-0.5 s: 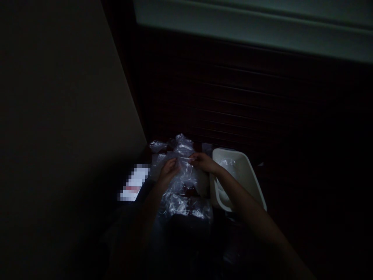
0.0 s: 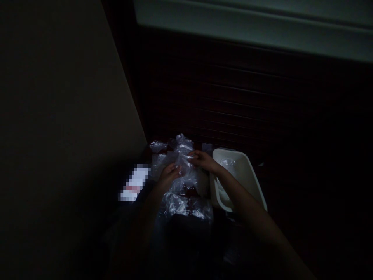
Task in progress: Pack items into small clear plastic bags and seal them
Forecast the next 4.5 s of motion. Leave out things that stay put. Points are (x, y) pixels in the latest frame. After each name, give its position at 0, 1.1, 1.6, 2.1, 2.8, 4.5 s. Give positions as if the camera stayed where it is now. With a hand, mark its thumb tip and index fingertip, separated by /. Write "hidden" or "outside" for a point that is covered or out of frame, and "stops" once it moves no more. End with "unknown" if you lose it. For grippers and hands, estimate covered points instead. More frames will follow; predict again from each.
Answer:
small clear plastic bag: (184, 163) (184, 166) (192, 158) (234, 158) (222, 176) (229, 169)
left hand: (182, 167)/(181, 165) (179, 167)/(178, 166) (175, 166)/(173, 164) (178, 169)/(175, 167) stops
right hand: (189, 160)/(188, 157) (187, 164)/(189, 165) (196, 156)/(199, 158) (240, 161)/(235, 156) (218, 180)/(218, 181) unknown

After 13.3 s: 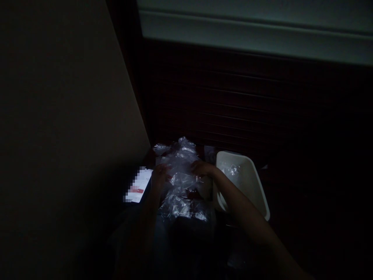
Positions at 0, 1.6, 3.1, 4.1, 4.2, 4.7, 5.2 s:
left hand: (169, 167)/(168, 166) (172, 171)/(163, 161) (183, 177)/(184, 176) unknown
right hand: (191, 174)/(189, 168) (198, 175)/(194, 169) (195, 170)/(190, 164) (190, 172)/(190, 160) (189, 173)/(188, 161) (189, 174)/(190, 172) (191, 169)/(189, 165)

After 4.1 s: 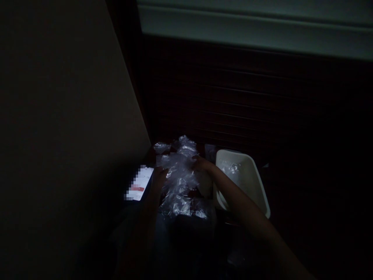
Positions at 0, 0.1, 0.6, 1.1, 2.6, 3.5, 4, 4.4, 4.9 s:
right hand: (191, 171)/(190, 159) (189, 171)/(188, 160) (189, 173)/(191, 171) (192, 167)/(189, 163) (192, 160)/(192, 160) (194, 157)/(193, 152) (190, 161)/(192, 161) (191, 155)/(193, 159) (190, 163)/(193, 163)

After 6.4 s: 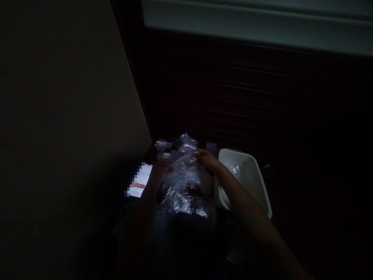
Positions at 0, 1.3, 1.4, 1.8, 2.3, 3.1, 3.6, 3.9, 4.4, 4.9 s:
right hand: (192, 155)/(195, 156) (194, 155)/(193, 150) (193, 155)/(193, 152) (192, 156)/(191, 152) (191, 158)/(189, 153) (185, 160)/(184, 157) (184, 166)/(181, 162) (184, 168)/(181, 163) (186, 162)/(186, 162) (187, 158)/(187, 160)

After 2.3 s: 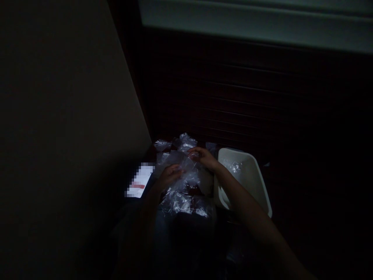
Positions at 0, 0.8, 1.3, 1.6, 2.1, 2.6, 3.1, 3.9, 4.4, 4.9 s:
left hand: (183, 171)/(183, 168) (181, 166)/(182, 168) (181, 163)/(184, 163) (181, 165)/(184, 164) (182, 166)/(178, 157) (183, 167)/(184, 165) (176, 164)/(176, 161) (178, 162)/(180, 163) (180, 163)/(181, 165) (182, 165)/(179, 162)
right hand: (191, 158)/(188, 152) (185, 160)/(183, 157) (183, 166)/(180, 162) (184, 168)/(180, 163) (185, 162)/(185, 162) (186, 158)/(187, 160) (191, 152)/(193, 157) (188, 154)/(189, 160) (187, 157)/(189, 160) (186, 164)/(189, 164)

